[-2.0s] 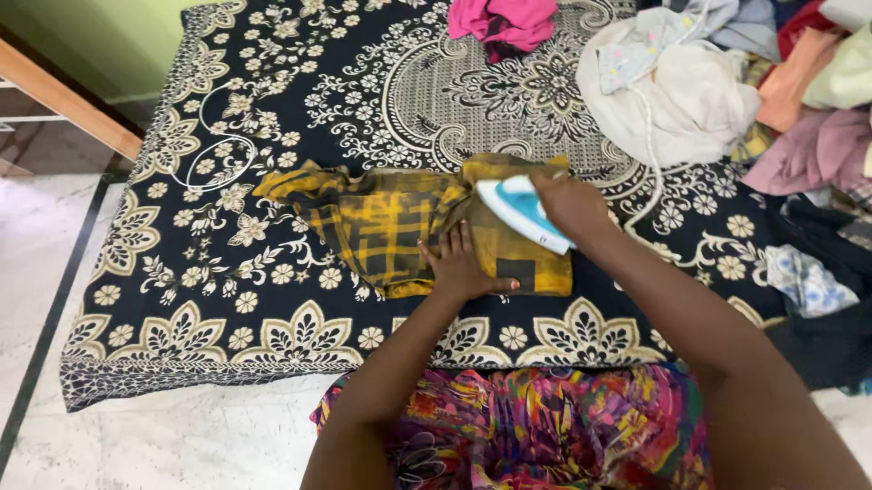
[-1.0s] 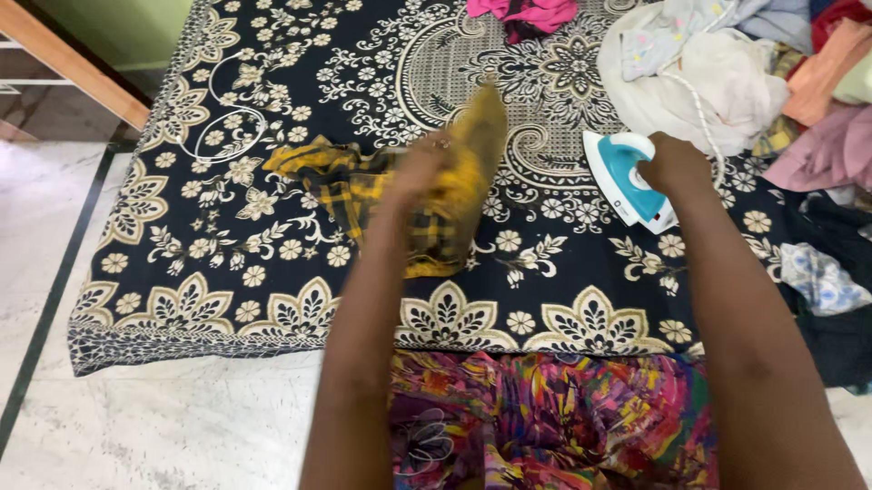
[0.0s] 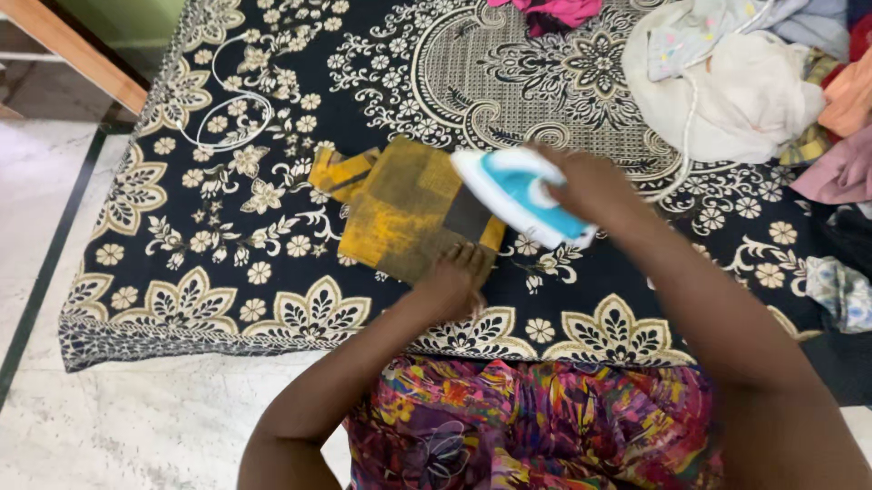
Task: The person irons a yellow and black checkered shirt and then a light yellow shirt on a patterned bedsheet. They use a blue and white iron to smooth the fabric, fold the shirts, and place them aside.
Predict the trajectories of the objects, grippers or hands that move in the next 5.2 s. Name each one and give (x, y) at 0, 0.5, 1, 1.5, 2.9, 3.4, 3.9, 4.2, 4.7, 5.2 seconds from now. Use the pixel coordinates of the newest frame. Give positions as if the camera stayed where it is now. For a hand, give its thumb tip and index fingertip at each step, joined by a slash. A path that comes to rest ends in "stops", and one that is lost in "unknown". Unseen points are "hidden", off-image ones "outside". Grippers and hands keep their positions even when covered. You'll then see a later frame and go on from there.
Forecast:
yellow and black checkered shirt: (416, 215) (413, 231) (416, 233) (441, 221) (224, 230) (232, 245) stops
blue and white iron: (525, 196) (420, 183) (441, 177) (609, 219) (669, 229) (669, 229) (669, 229) (660, 227) (787, 256) (825, 267)
light yellow buttoned shirt: hidden hidden hidden outside outside outside (662, 75) (460, 218) (472, 228) (552, 186)
left hand: (484, 304)/(487, 251) (480, 360)/(481, 285) (462, 318)/(455, 306) (398, 206)/(392, 202) (323, 188)/(243, 150) (528, 228)/(513, 136) (553, 174)/(506, 100) (424, 239)/(405, 203) (372, 275)/(362, 249) (216, 240)/(194, 226)
right hand: (547, 192)/(528, 151) (430, 167)/(406, 144) (454, 152)/(440, 130) (635, 207)/(622, 170) (839, 121)/(843, 98) unknown

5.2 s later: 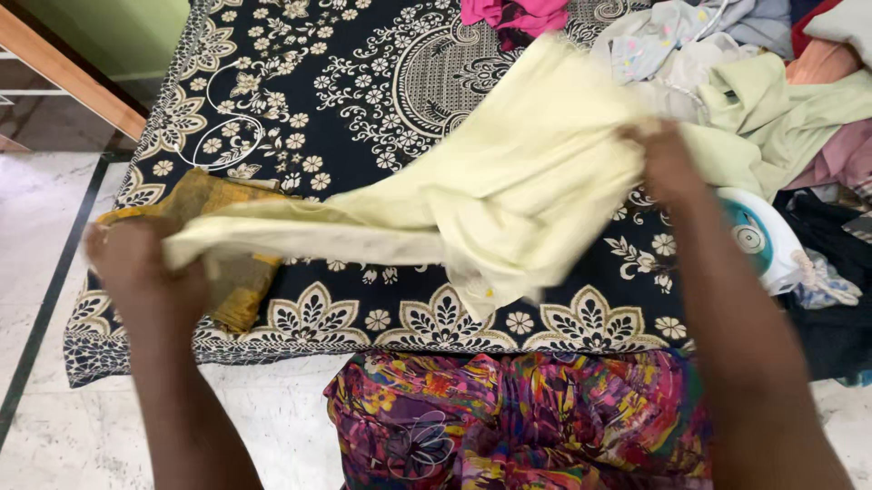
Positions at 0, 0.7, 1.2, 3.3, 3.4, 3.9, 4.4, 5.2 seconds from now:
blue and white iron: (752, 241) (752, 241) (752, 241) (752, 241) (752, 241) (730, 249) (698, 194) (540, 208)
light yellow buttoned shirt: (504, 184) (460, 182) (487, 219) (433, 82) (430, 118) (522, 195) (482, 190) (487, 176)
left hand: (200, 244)/(178, 230) (293, 212)/(287, 200) (350, 236)/(331, 214) (202, 169)/(219, 182) (232, 214)/(243, 227) (355, 239)/(328, 237) (342, 234)/(328, 233) (380, 190)/(376, 182)
right hand: (638, 153)/(621, 134) (480, 227)/(480, 179) (595, 207)/(581, 196) unknown

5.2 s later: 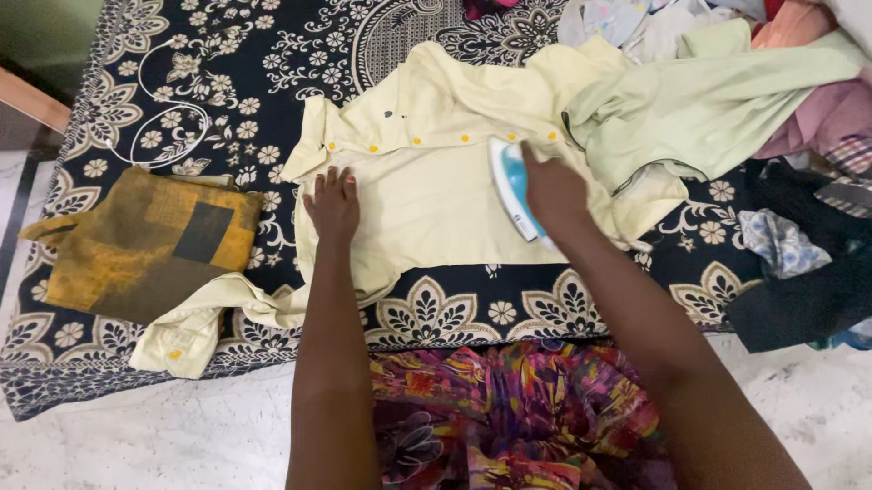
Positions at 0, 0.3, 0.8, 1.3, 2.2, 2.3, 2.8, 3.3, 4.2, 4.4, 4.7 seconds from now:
blue and white iron: (523, 191) (428, 228) (509, 213) (509, 213) (451, 229) (430, 233) (384, 198) (489, 205) (632, 188) (617, 204) (567, 210)
light yellow buttoned shirt: (456, 170) (456, 170) (456, 170) (456, 170) (482, 172) (481, 171) (467, 172) (471, 165) stops
pale green garment: (702, 109) (702, 109) (717, 103) (744, 68) stops
left hand: (350, 181)/(346, 170) (333, 178)/(321, 165) (361, 194)/(330, 168) (362, 194)/(331, 169) (335, 185)/(331, 180) (330, 188)/(328, 180) (280, 166)/(274, 163) (352, 191)/(308, 167) (430, 200)/(406, 167) (429, 208)/(402, 172) (402, 273)/(381, 229)
right hand: (538, 176)/(522, 141) (448, 215)/(422, 181) (625, 135)/(637, 114) (691, 182)/(684, 156) (469, 220)/(456, 193) (445, 216)/(423, 191) (395, 186)/(372, 161) (509, 195)/(495, 160) (656, 187)/(654, 149) (651, 199)/(633, 166) (589, 205)/(573, 179)

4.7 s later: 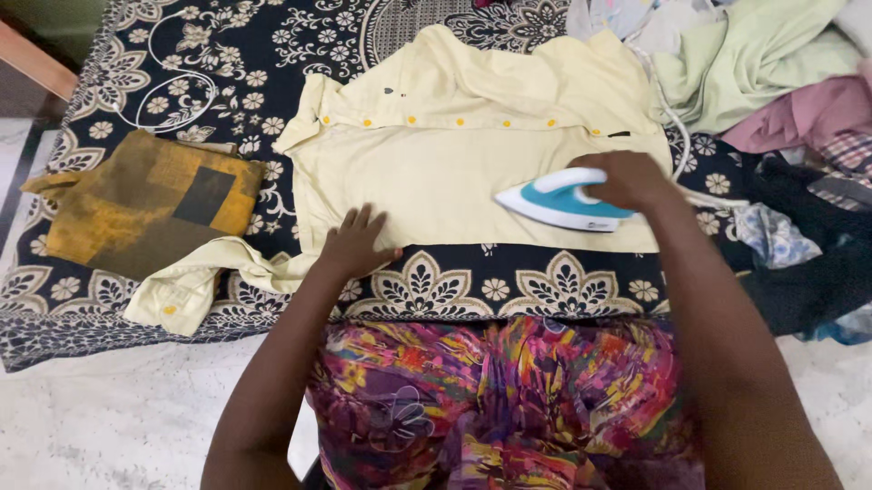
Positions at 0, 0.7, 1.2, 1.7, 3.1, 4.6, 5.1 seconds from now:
blue and white iron: (565, 201) (519, 185) (701, 188) (707, 190) (494, 189) (471, 206) (424, 197)
light yellow buttoned shirt: (470, 147) (478, 141) (491, 150) (481, 175) (472, 213) stops
left hand: (398, 252)/(380, 208) (335, 286)/(309, 241) (381, 204)/(381, 187) (387, 261)/(369, 251) (336, 136)/(279, 134) (372, 153)/(373, 132) (305, 181)/(308, 191)
right hand: (587, 194)/(573, 169) (544, 172)/(532, 148) (727, 175)/(741, 150) (583, 236)/(586, 225) (494, 180)/(502, 155) (486, 189)/(493, 167) (434, 180)/(437, 157)

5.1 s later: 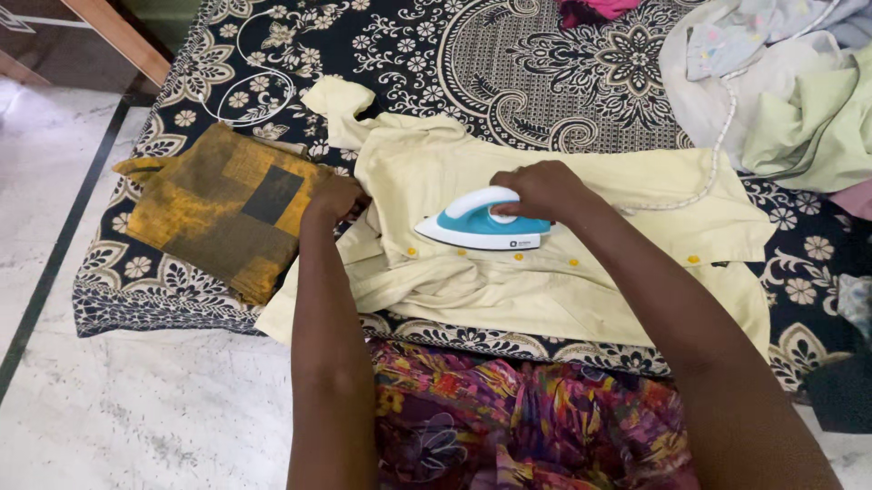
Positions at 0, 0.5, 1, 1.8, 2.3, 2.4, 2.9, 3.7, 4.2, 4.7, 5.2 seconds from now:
blue and white iron: (484, 222) (458, 209) (513, 201) (720, 226) (682, 229) (690, 200) (697, 193) (577, 199) (569, 210) (808, 249) (834, 252)
left hand: (364, 190)/(366, 199) (366, 225)/(353, 207) (441, 168)/(439, 149) (440, 190)/(421, 159) (561, 162)/(564, 150) (583, 158)/(585, 149) (587, 153)/(586, 146) (402, 166)/(393, 140) (402, 163)/(390, 136) (413, 283)/(399, 230) (347, 349)/(336, 318)
right hand: (497, 207)/(502, 183) (468, 197)/(473, 173) (528, 192)/(533, 160) (752, 215)/(764, 184) (717, 220)/(710, 190) (719, 200)/(720, 170) (729, 193)/(730, 164) (600, 184)/(591, 158) (600, 204)/(590, 181) (850, 248)/outside (685, 365)/(680, 319)

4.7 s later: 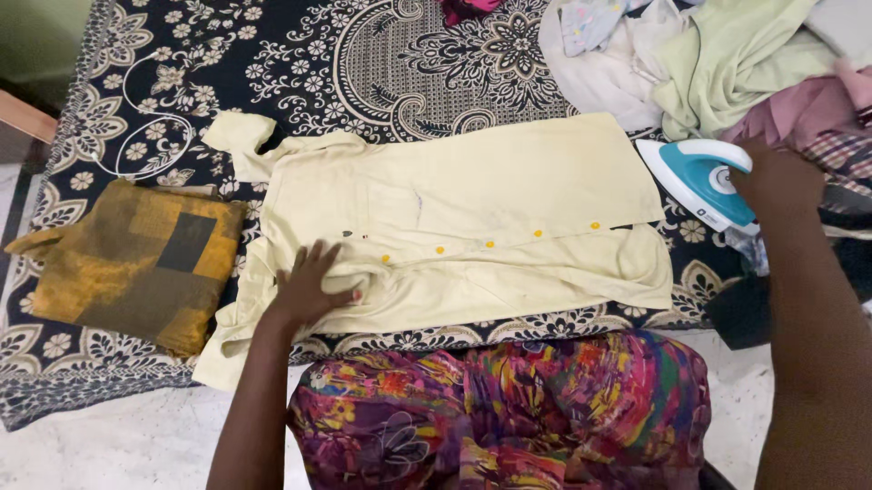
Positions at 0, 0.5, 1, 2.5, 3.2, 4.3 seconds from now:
blue and white iron: (700, 184) (713, 183) (713, 183) (713, 183) (713, 183) (705, 101)
light yellow buttoned shirt: (456, 225) (454, 235) (456, 246) (451, 192) (473, 198) (488, 202)
left hand: (356, 291)/(332, 243) (299, 370)/(282, 341) (191, 376)/(228, 335) (284, 270)/(251, 244) (271, 327)/(255, 322) (349, 234)/(352, 230)
right hand: (731, 176)/(747, 152) (614, 311)/(603, 270) (629, 293)/(627, 268) (629, 291)/(631, 265) (669, 298)/(671, 296) (718, 118)/(729, 68)

